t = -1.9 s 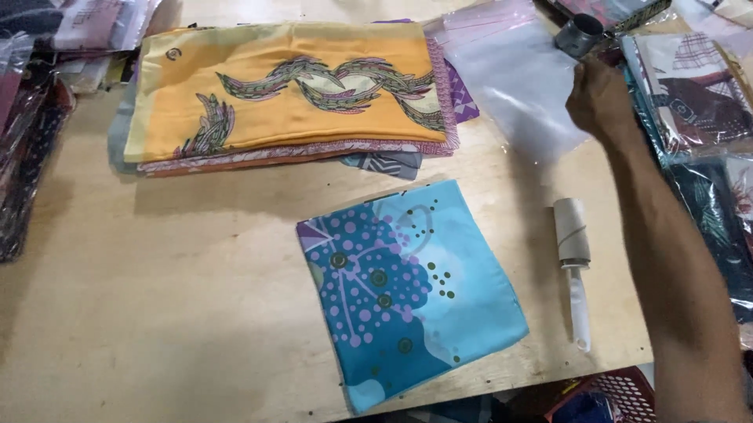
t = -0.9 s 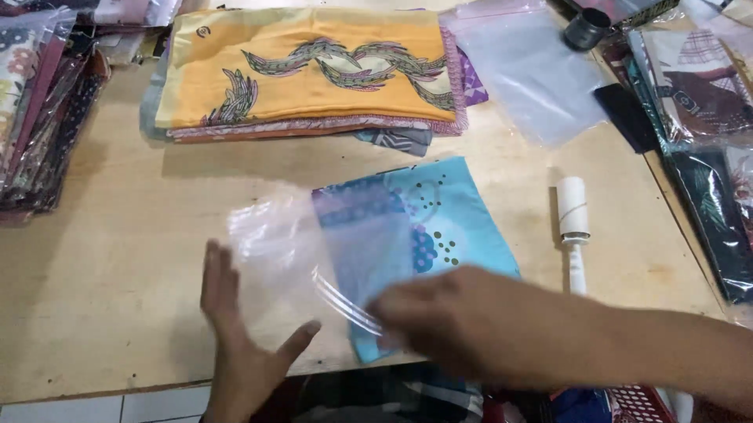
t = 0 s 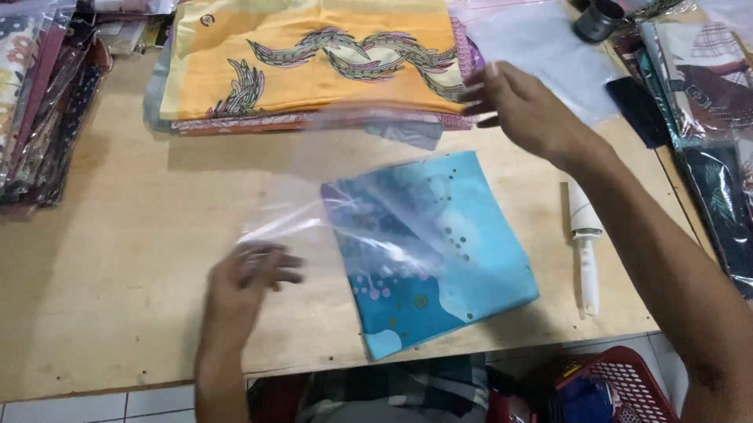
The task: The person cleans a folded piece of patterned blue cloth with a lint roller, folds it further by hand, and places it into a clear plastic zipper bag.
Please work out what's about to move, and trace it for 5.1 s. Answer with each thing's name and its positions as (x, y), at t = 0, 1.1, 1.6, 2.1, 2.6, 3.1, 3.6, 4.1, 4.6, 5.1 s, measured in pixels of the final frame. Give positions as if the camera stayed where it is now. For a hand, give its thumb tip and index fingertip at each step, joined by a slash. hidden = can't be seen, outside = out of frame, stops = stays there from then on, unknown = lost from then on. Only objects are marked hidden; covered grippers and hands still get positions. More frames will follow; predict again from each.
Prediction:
patterned blue cloth: (426, 250) (426, 250) (426, 250) (426, 250) (426, 250) (426, 250) (425, 248) (462, 244) (522, 241) (524, 241)
white lint roller: (586, 235) (584, 233) (477, 307) (511, 296) (646, 190) (652, 193) stops
clear plastic zipper bag: (382, 206) (263, 213) (279, 213) (279, 213) (279, 213) (279, 213) (257, 208) (253, 212) (324, 217) (119, 141)
left hand: (281, 256)/(286, 255) (222, 267)/(200, 260) (276, 258)/(278, 220) (362, 281)/(371, 242) (385, 316)/(365, 273) (298, 261)/(296, 243) (265, 254)/(267, 244) (255, 259)/(263, 246) (314, 267)/(314, 254) (39, 267)/(39, 252)
right hand: (485, 68)/(464, 91) (574, 271)/(584, 273) (514, 347)/(504, 331) (536, 336)/(532, 320) (642, 210)/(650, 221) (504, 247)/(518, 248) (488, 243)/(512, 250) (535, 218)/(554, 226) (535, 225)/(562, 197) (394, 341)/(391, 315)

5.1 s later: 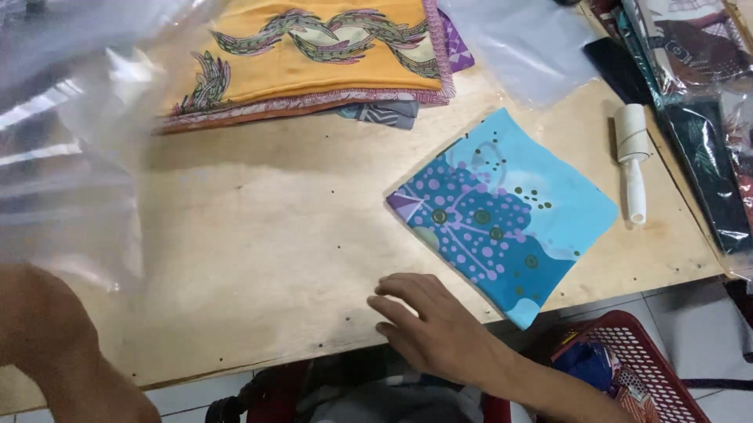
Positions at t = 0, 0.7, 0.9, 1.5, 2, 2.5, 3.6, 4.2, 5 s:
clear plastic zipper bag: (77, 147) (303, 158) (334, 173) (338, 195) (327, 181) (319, 178) (317, 181) (305, 190) (257, 206)
left hand: (13, 282)/(10, 267) (311, 247)/(341, 233) (320, 243)/(342, 231) (386, 297)/(392, 299) (357, 257)/(363, 241) (322, 219)/(288, 195) (289, 136)/(279, 113) (298, 154)/(262, 132) (231, 175)/(180, 162)
right hand: (377, 327)/(370, 302) (358, 322)/(350, 293) (356, 271)/(365, 256) (286, 202)/(289, 153) (274, 161)/(296, 127) (322, 167)/(331, 136) (315, 155)/(318, 124) (330, 134)/(336, 111) (274, 187)/(282, 157)

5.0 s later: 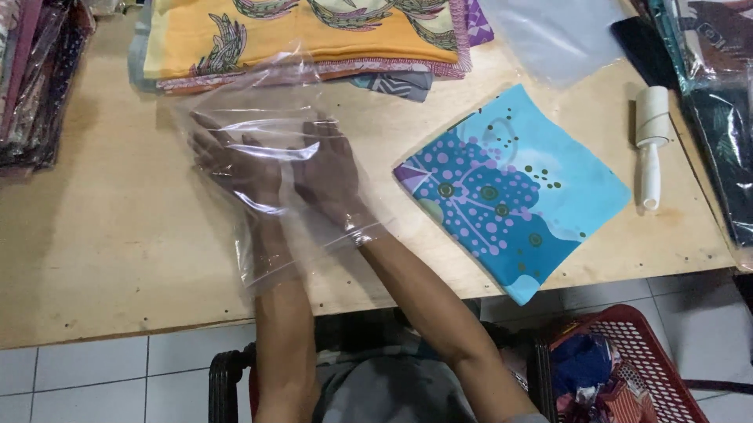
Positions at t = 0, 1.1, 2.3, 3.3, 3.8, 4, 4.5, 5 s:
patterned blue cloth: (513, 193) (513, 193) (503, 200) (497, 205) (495, 217) (492, 222) stops
clear plastic zipper bag: (277, 170) (250, 181) (250, 181) (250, 181) (250, 181) (250, 181) (250, 181) (244, 175)
left hand: (253, 138)/(206, 121) (433, 283)/(413, 235) (468, 256)/(468, 237) (509, 116)/(509, 103) (435, 154)/(426, 150) (432, 159)/(424, 147) (406, 183)/(400, 148) (311, 250)/(312, 224)
right hand: (293, 153)/(302, 125) (541, 142)/(560, 123) (554, 159)/(579, 162) (529, 125)/(564, 85) (481, 164)/(477, 152) (427, 197)/(457, 167) (440, 208)/(452, 190) (447, 201)/(452, 192)

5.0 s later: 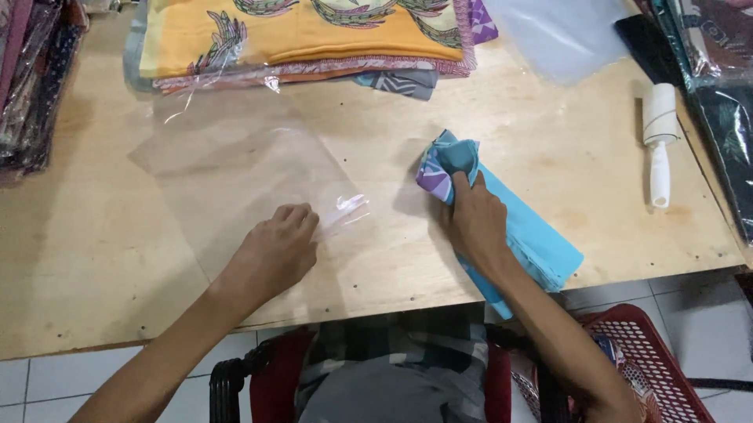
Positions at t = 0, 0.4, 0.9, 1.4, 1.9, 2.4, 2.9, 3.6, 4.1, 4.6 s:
patterned blue cloth: (497, 223) (494, 228) (416, 255) (424, 254) (351, 224) (310, 189) (309, 188) (320, 185) (314, 188) (300, 192)
clear plastic zipper bag: (241, 176) (245, 173) (258, 185) (261, 177) (270, 169) (279, 150) (285, 154) (291, 160) (284, 160) (285, 167)
left hand: (312, 253)/(312, 226) (317, 234)/(314, 227) (335, 227)/(337, 220) (338, 224)/(340, 223) (354, 238)/(354, 241) (342, 227)/(343, 233) (344, 216)/(345, 220) (357, 210)/(355, 210) (343, 218)/(344, 214) (342, 216)/(336, 211)
right hand: (451, 201)/(456, 191) (448, 208)/(454, 199) (380, 278)/(368, 260) (362, 260)/(365, 241) (322, 208)/(315, 230) (254, 154)/(256, 167) (316, 129)/(313, 110) (271, 185)/(263, 144) (251, 206)/(242, 154) (226, 219)/(214, 174)

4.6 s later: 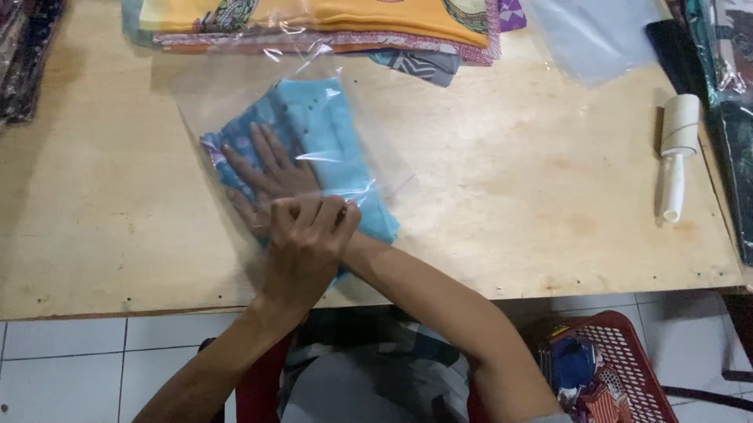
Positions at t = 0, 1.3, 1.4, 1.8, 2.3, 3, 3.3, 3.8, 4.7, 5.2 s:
patterned blue cloth: (306, 174) (313, 192) (298, 166) (291, 175) (295, 172) (295, 164) (300, 172) (303, 179) (312, 168) (303, 159)
clear plastic zipper bag: (294, 147) (290, 162) (289, 164) (289, 153) (289, 160) (287, 155) (291, 156) (295, 155) (298, 149) (296, 147)
left hand: (352, 205)/(346, 199) (324, 216)/(334, 219) (336, 218)/(345, 215) (351, 249)/(358, 238) (323, 199)/(303, 166) (329, 214)/(304, 162) (316, 201)/(296, 162) (315, 210)/(301, 168) (303, 218)/(312, 208) (295, 228)/(316, 212)
right hand: (227, 196)/(217, 147) (239, 221)/(232, 178) (230, 206)/(225, 167) (295, 155)/(297, 112) (313, 144)/(313, 114) (292, 152)/(284, 114) (305, 168)/(304, 122) (297, 167)/(287, 122) (269, 213)/(264, 156) (300, 155)/(284, 119)

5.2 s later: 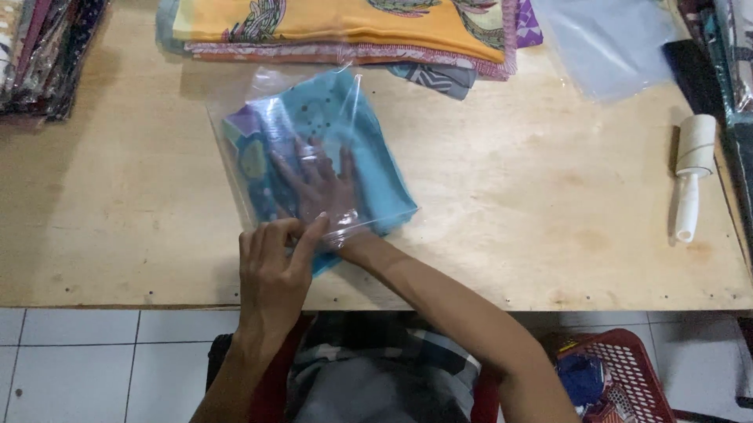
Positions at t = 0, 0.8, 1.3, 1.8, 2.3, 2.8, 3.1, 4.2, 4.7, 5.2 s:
patterned blue cloth: (318, 169) (315, 169) (321, 159) (321, 152) (320, 150) (315, 147) (313, 149) (333, 210) (331, 211) (330, 204)
clear plastic zipper bag: (312, 159) (306, 163) (306, 157) (307, 154) (304, 150) (306, 148) (306, 153) (338, 229) (335, 228) (335, 222)
left hand: (308, 236)/(328, 221) (311, 233)/(335, 222) (307, 236)/(335, 224) (324, 233)/(344, 224) (325, 239)/(343, 227) (312, 239)/(332, 217) (313, 236)/(331, 217) (347, 123)/(340, 98) (347, 87)/(349, 82) (311, 89)/(315, 82)
right hand: (315, 165)/(301, 130) (293, 176)/(298, 131) (294, 149)/(293, 112) (228, 143)/(227, 116) (235, 142)/(232, 106) (218, 134)/(217, 90) (227, 150)/(217, 117) (255, 208)/(255, 190) (275, 197)/(284, 155) (280, 182)/(291, 139)

